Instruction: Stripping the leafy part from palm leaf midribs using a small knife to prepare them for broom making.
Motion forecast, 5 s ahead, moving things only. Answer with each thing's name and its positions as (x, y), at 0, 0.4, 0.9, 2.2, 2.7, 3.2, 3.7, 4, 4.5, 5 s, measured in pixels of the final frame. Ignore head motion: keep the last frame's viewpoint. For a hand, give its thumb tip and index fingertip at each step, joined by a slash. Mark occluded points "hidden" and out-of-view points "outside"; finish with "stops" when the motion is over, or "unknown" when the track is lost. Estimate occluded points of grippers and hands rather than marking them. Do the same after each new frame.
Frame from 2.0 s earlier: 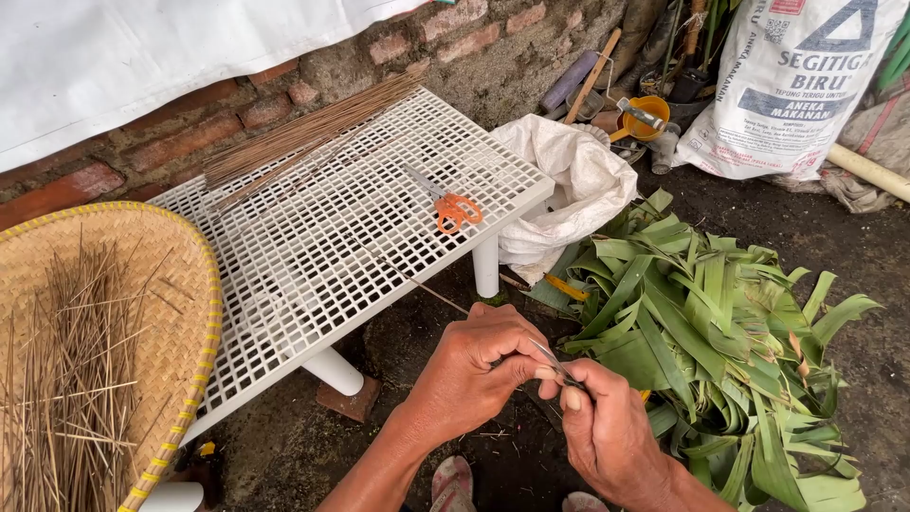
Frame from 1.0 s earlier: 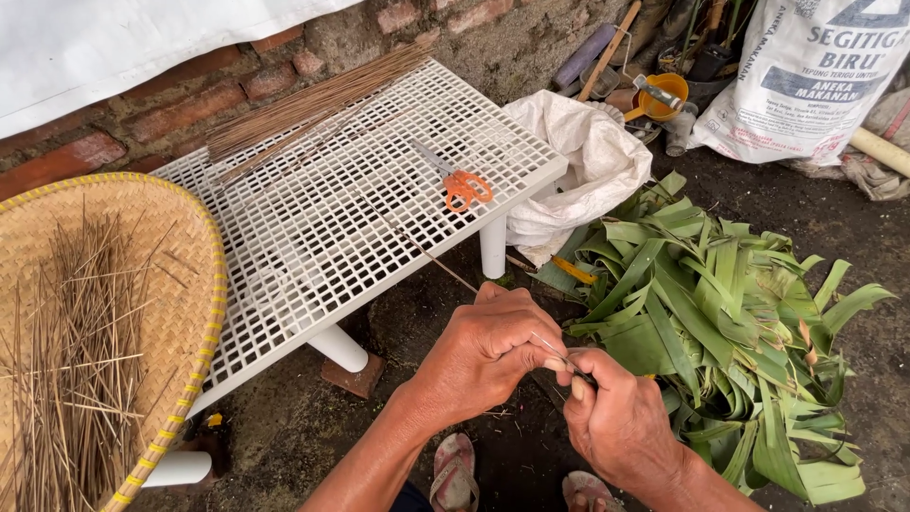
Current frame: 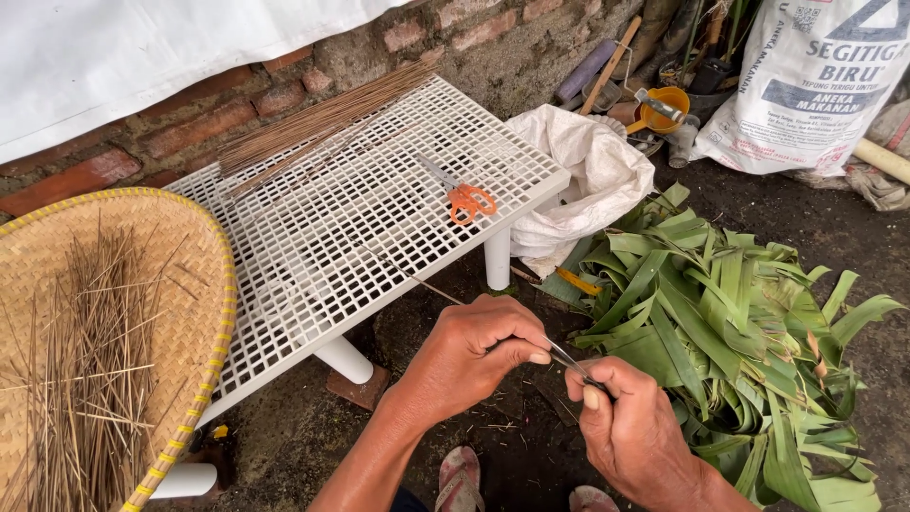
thin brown palm midrib: (458, 302) (465, 312) (488, 324) (552, 348) (569, 357) (568, 363) (574, 365) (581, 370) (589, 378) (595, 369)
left hand: (542, 356)/(540, 354) (568, 361)/(561, 368) (550, 361)/(551, 357) (531, 345)/(536, 339) (538, 359)/(544, 344) (541, 354)/(544, 352) (519, 339)/(522, 339) (529, 350)/(537, 347) (530, 351)/(530, 352) (517, 341)/(522, 339)
right hand: (582, 391)/(576, 399) (575, 388)/(595, 348) (600, 396)/(605, 362) (598, 386)/(590, 371) (590, 387)/(582, 365) (578, 386)/(573, 369) (584, 386)/(580, 380) (578, 387)/(586, 348) (576, 395)/(583, 352) (590, 391)/(595, 355)

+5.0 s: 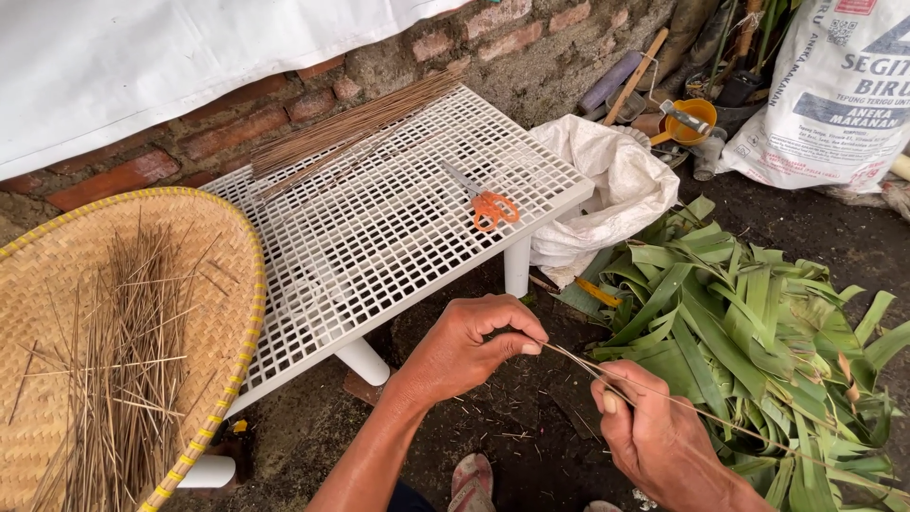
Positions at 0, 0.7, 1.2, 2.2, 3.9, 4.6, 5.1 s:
small knife with black handle: (609, 384) (599, 385) hidden hidden (698, 355) hidden hidden
thin brown palm midrib: (614, 378) (590, 398) (582, 407) (605, 397) hidden hidden hidden
left hand: (536, 347)/(541, 346) (544, 351)/(554, 354) (550, 357)/(550, 354) (598, 344)/(617, 381) (64, 347)/(7, 374) (322, 205)/(312, 188) (307, 203)/(297, 194)
right hand: (608, 401)/(613, 365) (594, 403)/(602, 356) (599, 413)/(573, 356) (613, 388)/(603, 327) (709, 372)/(705, 327) unknown

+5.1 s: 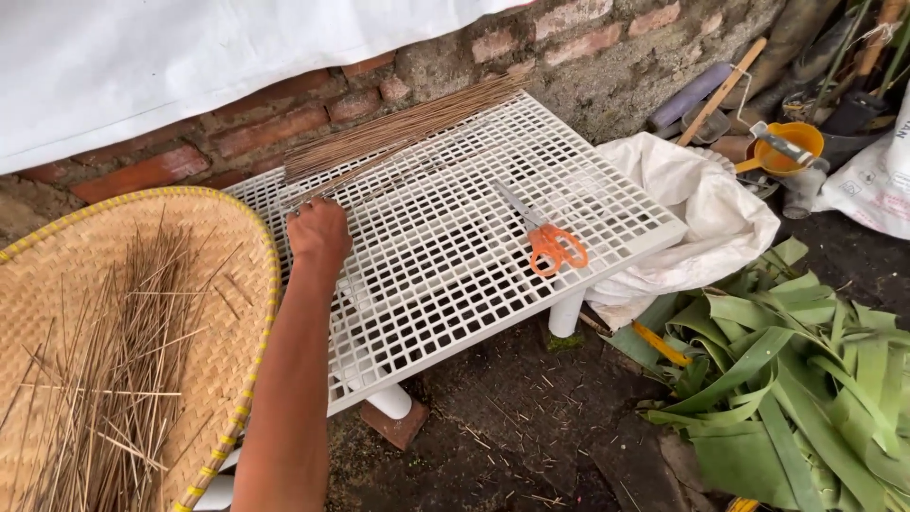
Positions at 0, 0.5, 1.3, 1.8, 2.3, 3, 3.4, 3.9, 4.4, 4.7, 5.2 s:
small knife with black handle: hidden outside (829, 437) outside outside outside outside outside outside outside outside
thin brown palm midrib: hidden (331, 89) (654, 478) (679, 445) (650, 504) outside outside (385, 488) (334, 487) (332, 508) (334, 443)
left hand: (333, 227)/(323, 216) (357, 234)/(361, 234) outside (508, 488)/(510, 475) outside/(635, 508) outside outside outside outside outside outside

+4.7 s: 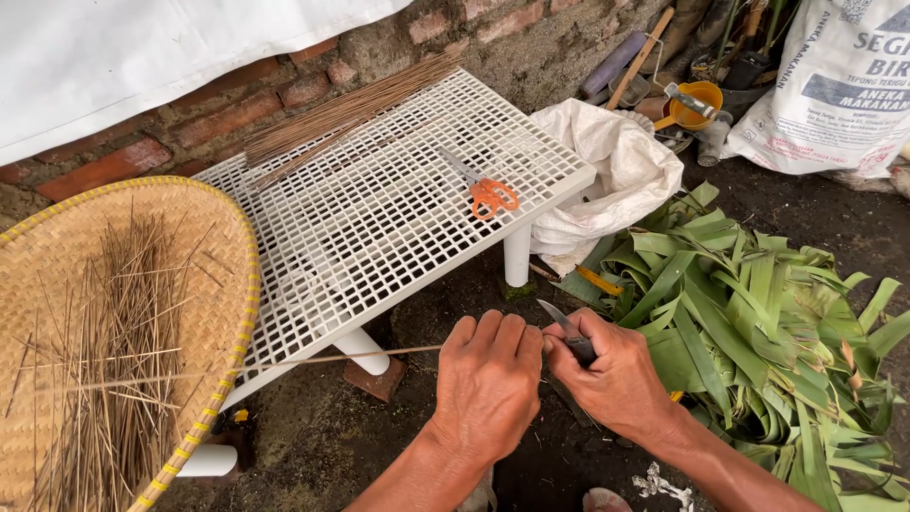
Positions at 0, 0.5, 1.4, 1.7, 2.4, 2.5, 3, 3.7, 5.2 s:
small knife with black handle: (576, 338) (572, 350) (585, 323) (590, 332) (600, 338) (602, 337) (590, 338) (680, 397) (680, 255)
thin brown palm midrib: (306, 361) (303, 326) (312, 357) (341, 305) (374, 299) (377, 294) (350, 297) (273, 427) (424, 294)
left hand: (529, 353)/(529, 348) (530, 370)/(532, 358) (527, 343)/(526, 335) (518, 346)/(525, 342) (538, 339)/(523, 360) (536, 341)/(522, 362) (505, 348)/(500, 353) (487, 501)/(466, 511) (558, 325)/(559, 321)
right hand: (551, 349)/(561, 345) (553, 365)/(548, 353) (551, 338)/(543, 327) (561, 342)/(548, 338) (562, 354)/(552, 350) (564, 354)/(554, 350) (573, 348)/(578, 356) (664, 415)/(644, 398) (669, 270)/(637, 263)

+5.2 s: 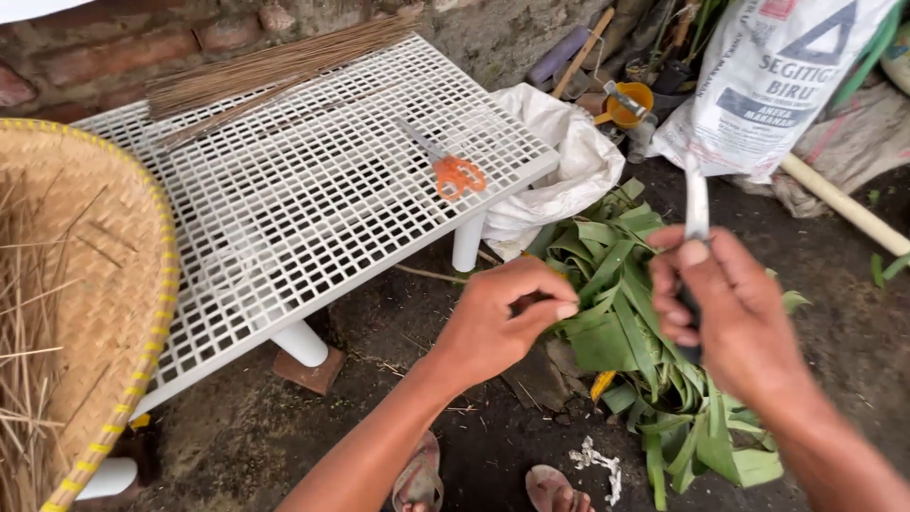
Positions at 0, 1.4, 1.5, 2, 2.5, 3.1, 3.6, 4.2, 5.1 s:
small knife with black handle: (695, 245) (686, 343) (683, 342) (670, 351) (639, 365) (634, 371) (629, 375) (627, 383) (631, 383)
thin brown palm midrib: (419, 273) (460, 248) (460, 246) (486, 252) (496, 258) (496, 260) (493, 257) (501, 260) (512, 261)
left hand: (572, 314)/(574, 310) (638, 349)/(657, 346) (633, 348)/(650, 345) (615, 347)/(623, 350) (615, 356)/(623, 360) (622, 361)/(627, 367) (622, 366)/(624, 368) (625, 371)/(629, 379) (629, 367)/(632, 377)
right hand: (683, 259)/(648, 250) (659, 365)/(633, 351) (646, 363)/(630, 357) (638, 372)/(622, 358) (646, 394)/(638, 355) (637, 397)/(626, 360) (629, 395)/(615, 365) (624, 395)/(610, 370) (621, 394)/(605, 381)

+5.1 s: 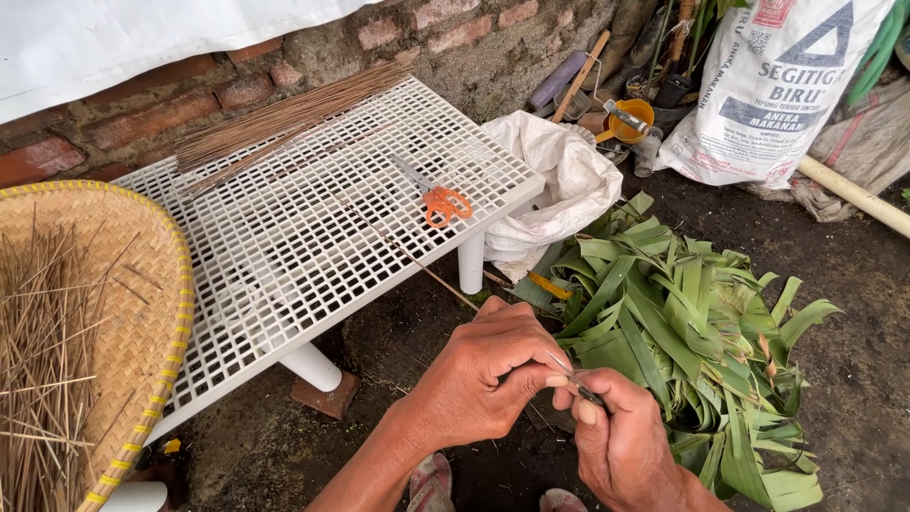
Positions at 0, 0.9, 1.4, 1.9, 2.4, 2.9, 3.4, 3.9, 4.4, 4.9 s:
small knife with black handle: (586, 394) (588, 391) (585, 388) (589, 385) (601, 391) (603, 406) (598, 404) (600, 400) (629, 397) (628, 420)
thin brown palm midrib: (446, 284) (441, 280) (443, 282) (446, 288) (455, 295) (449, 291) (455, 298) (452, 305) (449, 311) (461, 315)
left hand: (557, 375)/(557, 383) (556, 374)/(555, 384) (556, 371)/(550, 385) (557, 368)/(554, 385) (560, 375)/(563, 373) (547, 377)/(558, 386) (555, 388)/(563, 394) (565, 388)/(567, 392) (557, 378)/(559, 380) (570, 388)/(567, 400)
right hand: (575, 404)/(565, 394) (582, 400)/(575, 393) (582, 398)/(577, 394) (575, 394)/(581, 398) (587, 401)/(589, 397) (595, 417)/(584, 406) (583, 409)/(581, 403) (587, 404)/(589, 404) (618, 415)/(623, 412) (612, 429)/(621, 408)

